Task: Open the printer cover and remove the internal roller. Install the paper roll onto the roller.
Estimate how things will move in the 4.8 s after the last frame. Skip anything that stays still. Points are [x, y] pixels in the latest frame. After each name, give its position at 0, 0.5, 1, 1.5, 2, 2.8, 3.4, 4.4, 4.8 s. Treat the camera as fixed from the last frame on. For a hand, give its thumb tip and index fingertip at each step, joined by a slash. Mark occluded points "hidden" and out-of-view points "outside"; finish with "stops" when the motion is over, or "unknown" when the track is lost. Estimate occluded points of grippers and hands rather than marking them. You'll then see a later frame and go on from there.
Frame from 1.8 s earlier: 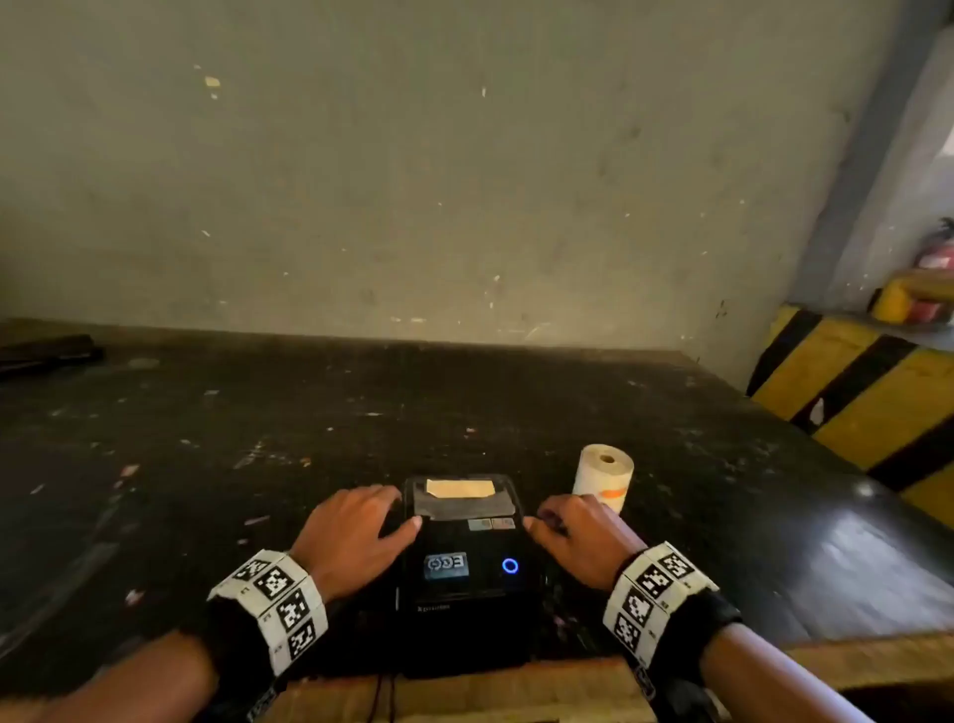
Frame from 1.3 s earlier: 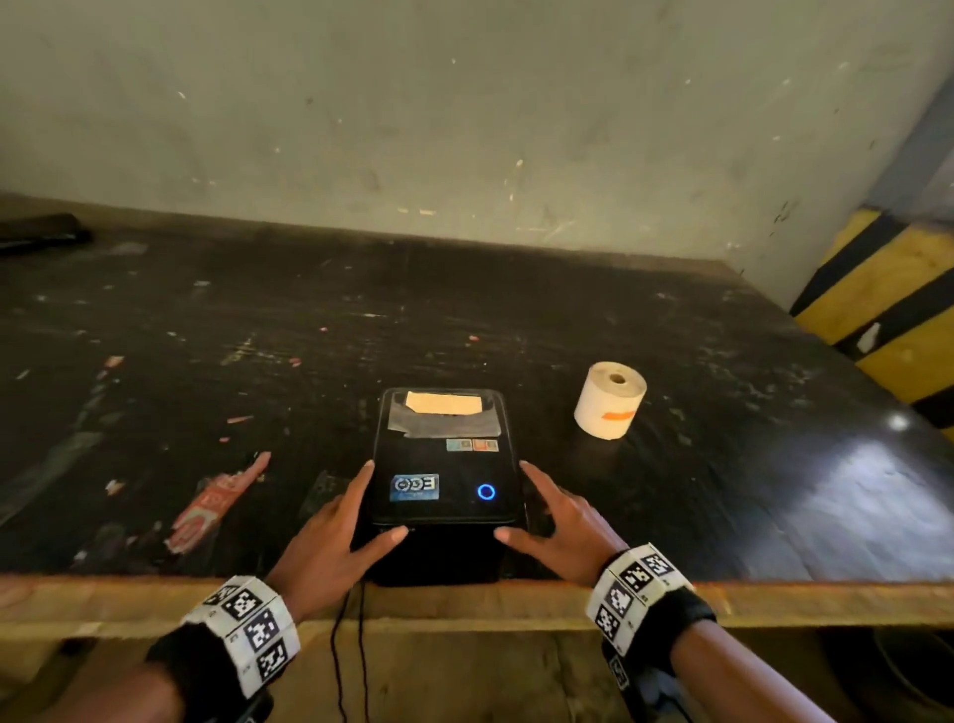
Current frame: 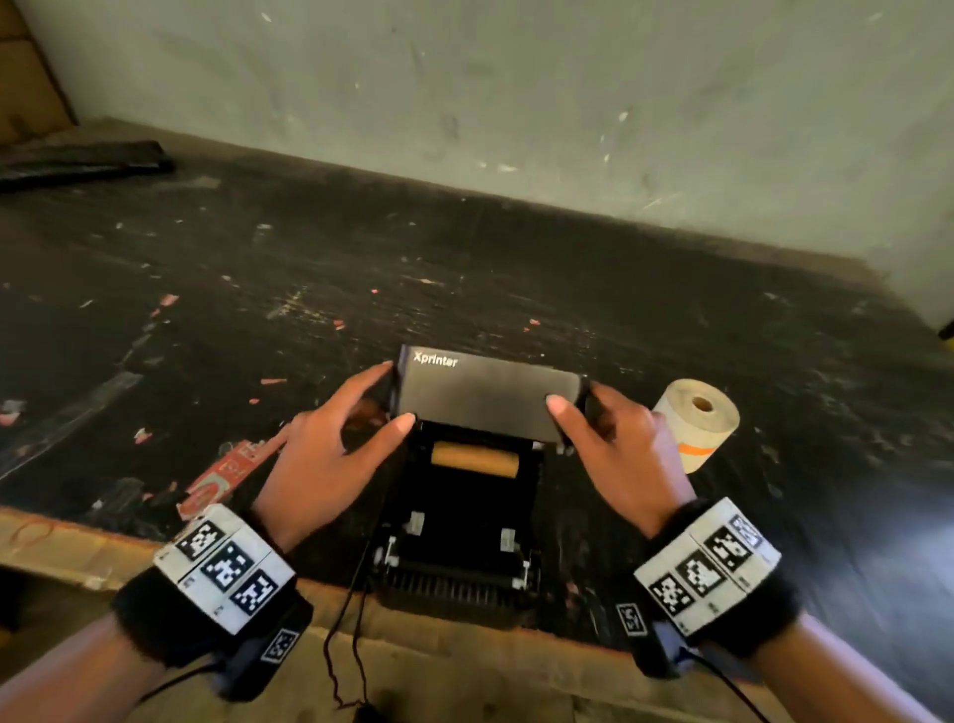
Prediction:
black label printer's hinged cover: [484, 395] [495, 322] stops
brown cardboard core: [475, 459] [475, 459] [475, 459] [474, 456] [543, 409] [749, 546] [744, 541] [696, 528] [688, 537]
black roller spindle: hidden hidden hidden [471, 454] [542, 406] [750, 542] [750, 540] [725, 567] [713, 567]
black plastic roller guide plate: hidden hidden hidden [430, 444] [498, 380] [635, 503] hidden hidden hidden
black plastic roller guide plate: hidden hidden hidden [518, 459] [600, 407] [811, 546] [796, 534] [759, 549] hidden
left hand: [409, 421]/[401, 359] [433, 367]/[419, 283] [422, 452]/[424, 378] [422, 467]/[441, 428] [489, 415]/[503, 369] [638, 511]/[625, 481] [745, 541]/[718, 511] [678, 539]/[680, 522] [678, 538]/[666, 516]
right hand: [556, 403]/[563, 409] [544, 372]/[586, 311] [535, 393]/[574, 328] [512, 477]/[532, 410] [576, 452]/[584, 393] [794, 573]/[779, 541] [782, 562]/[768, 526] [772, 575]/[749, 557] [759, 579]/[737, 546]

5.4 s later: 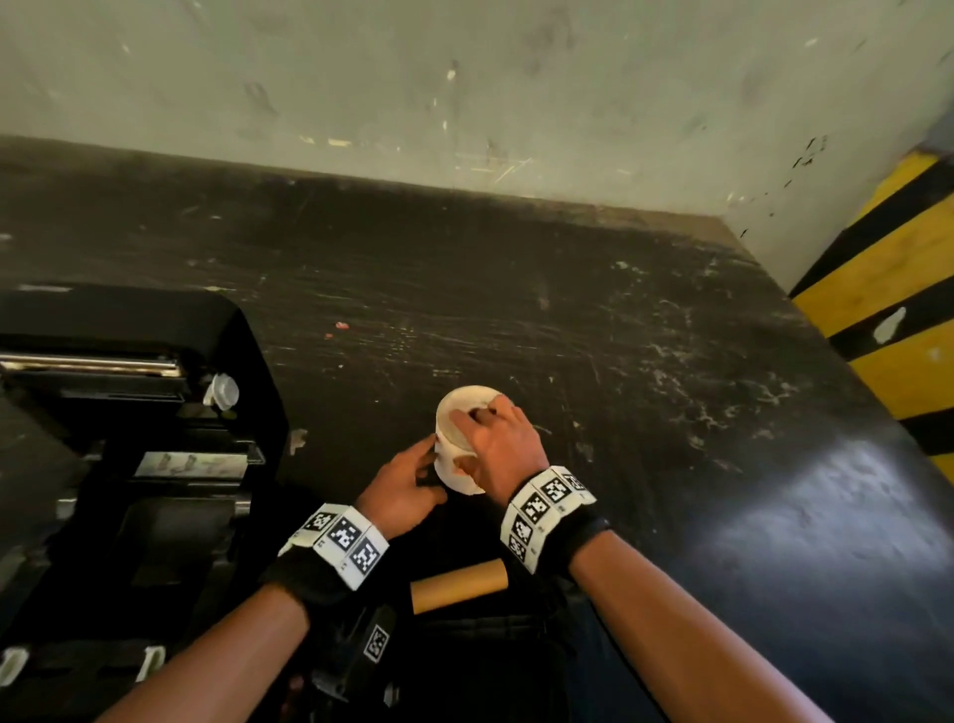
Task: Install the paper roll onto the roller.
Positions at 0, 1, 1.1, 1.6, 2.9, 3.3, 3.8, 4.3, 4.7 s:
white paper roll: [465, 437] [474, 506] [473, 506] [479, 498] [475, 501] [474, 509] stops
black roller spindle: [477, 626] [477, 626] [477, 626] [477, 626] [485, 626] [491, 634] [627, 579] [577, 547] [576, 559]
orange tape strip: hidden [494, 527] [495, 530] [519, 558] [673, 676] stops
left hand: [444, 498]/[450, 436] [476, 526]/[477, 461] [475, 527]/[477, 463] [472, 511]/[476, 451] [458, 522]/[484, 462] [450, 530]/[484, 476] [445, 528]/[482, 475] [446, 528]/[483, 472] [447, 530]/[486, 482]
right hand: [460, 459]/[454, 410] [491, 498]/[485, 483] [490, 500]/[485, 493] [527, 537]/[519, 534] [536, 638]/[529, 596] [545, 645]/[534, 614] [681, 608]/[672, 595] [627, 575]/[618, 551] [622, 569]/[610, 570]

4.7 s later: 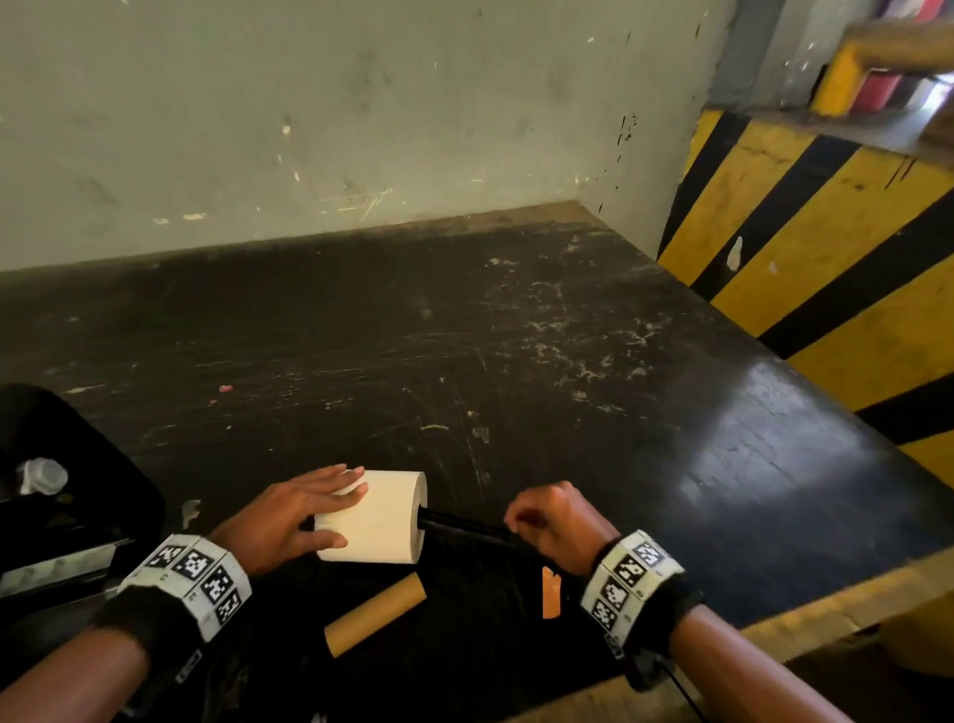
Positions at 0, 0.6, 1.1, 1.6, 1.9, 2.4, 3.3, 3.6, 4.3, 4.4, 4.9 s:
black roller spindle: [473, 529] [455, 525] [442, 508] [426, 506] hidden hidden hidden hidden hidden hidden hidden
black plastic roller guide plate: hidden hidden hidden hidden [478, 536] [471, 536] [427, 495] [425, 496] [427, 493] [429, 493] [429, 501]
left hand: [344, 544]/[370, 486] [344, 542]/[368, 487] [346, 534]/[368, 477] [349, 527]/[368, 472] [347, 532]/[361, 472] [352, 532]/[362, 473] [354, 523]/[360, 468] [355, 524]/[358, 469] [317, 529]/[326, 481] [292, 552]/[298, 496] [297, 617]/[280, 589]
right hand: [515, 524]/[504, 529] [502, 552]/[491, 525] [469, 513]/[453, 491] [456, 512]/[437, 484] [462, 565]/[465, 536] [471, 568]/[477, 557] [436, 532]/[413, 481] [426, 531]/[412, 479] [390, 502]/[400, 456] [390, 506]/[400, 458] [392, 519]/[401, 466]

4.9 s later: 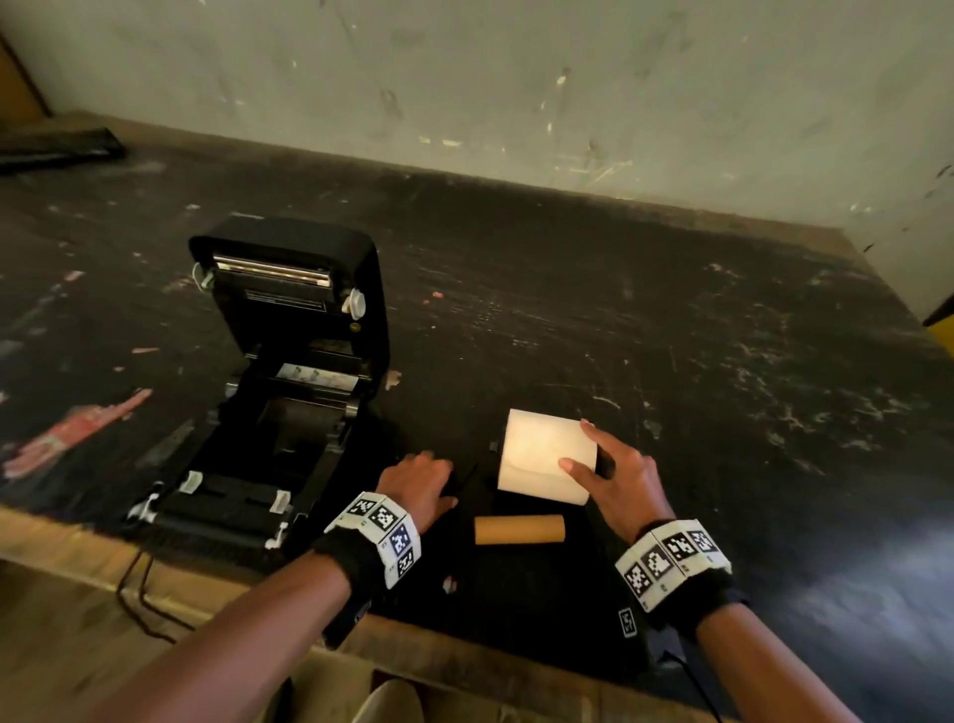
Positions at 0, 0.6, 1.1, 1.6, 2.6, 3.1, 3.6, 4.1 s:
black plastic roller guide plate: hidden [463, 454] [496, 441] [499, 448] [500, 447] [500, 445] [498, 451] hidden
left hand: [454, 498]/[445, 470] [461, 469]/[456, 454] [484, 439]/[491, 430] [496, 445]/[503, 436] [495, 438]/[503, 429] [530, 445]/[522, 405] [530, 454]/[525, 417] [528, 453]/[520, 412]
right hand: [565, 461]/[584, 421] [563, 462]/[582, 421] [566, 458]/[583, 418] [567, 461]/[585, 419] [565, 456]/[586, 415] [565, 461]/[587, 419] [572, 462]/[575, 458] [567, 460]/[583, 444]

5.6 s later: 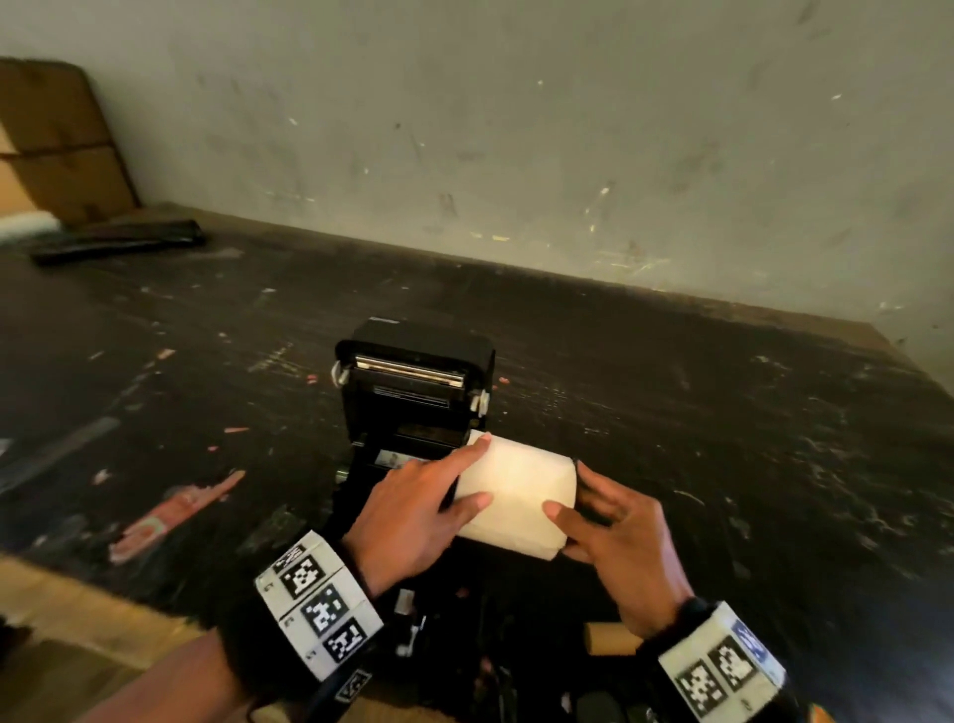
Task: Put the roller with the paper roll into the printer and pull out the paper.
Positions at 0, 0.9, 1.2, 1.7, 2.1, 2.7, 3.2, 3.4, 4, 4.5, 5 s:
white paper roll: [514, 495] [371, 493] [374, 503] [373, 504] [373, 520] [381, 507] [381, 517] stops
black plastic roller guide plate: [577, 495] [429, 496] [432, 506] [433, 509] [434, 526] [438, 513] stops
left hand: [492, 490]/[489, 425] [345, 497]/[355, 446] [344, 506]/[359, 451] [340, 521]/[354, 461] [340, 534]/[355, 475] [346, 525]/[359, 470] [337, 533]/[358, 486] [338, 541]/[357, 484] [330, 551]/[341, 485] [333, 549]/[345, 483] [331, 548]/[340, 492]
right hand: [548, 509]/[567, 452] [394, 514]/[427, 460] [397, 527]/[432, 476] [399, 527]/[430, 475] [394, 541]/[433, 488] [402, 533]/[443, 480] [405, 537]/[440, 503] [407, 551]/[435, 523] [406, 573]/[453, 508] [401, 569]/[457, 500] [398, 573]/[455, 493]

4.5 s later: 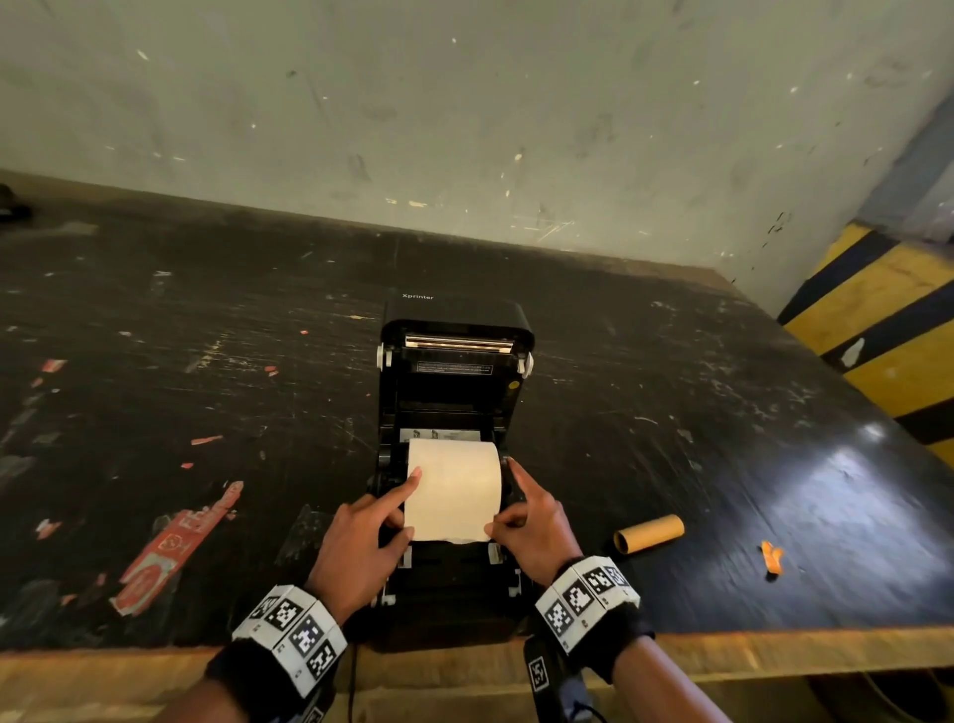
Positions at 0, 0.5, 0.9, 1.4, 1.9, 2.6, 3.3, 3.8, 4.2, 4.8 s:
white paper roll: [453, 486] [455, 490] [455, 489] [455, 489] [454, 489] [451, 487] [453, 489] [453, 490] [455, 492] [470, 524]
left hand: [414, 528]/[417, 463] [417, 526]/[426, 470] [415, 527]/[428, 472] [428, 530]/[435, 469] [418, 531]/[436, 476] [413, 523]/[432, 470] [412, 519]/[437, 478] [438, 579]/[443, 542] [436, 623]/[448, 606] outside/[467, 722]
right hand: [485, 527]/[512, 457] [485, 531]/[510, 451] [486, 529]/[512, 452] [483, 529]/[510, 448] [486, 527]/[511, 447] [485, 529]/[510, 453] [491, 528]/[507, 453] [474, 597]/[464, 550] [481, 610]/[468, 596] [505, 719]/[490, 707]

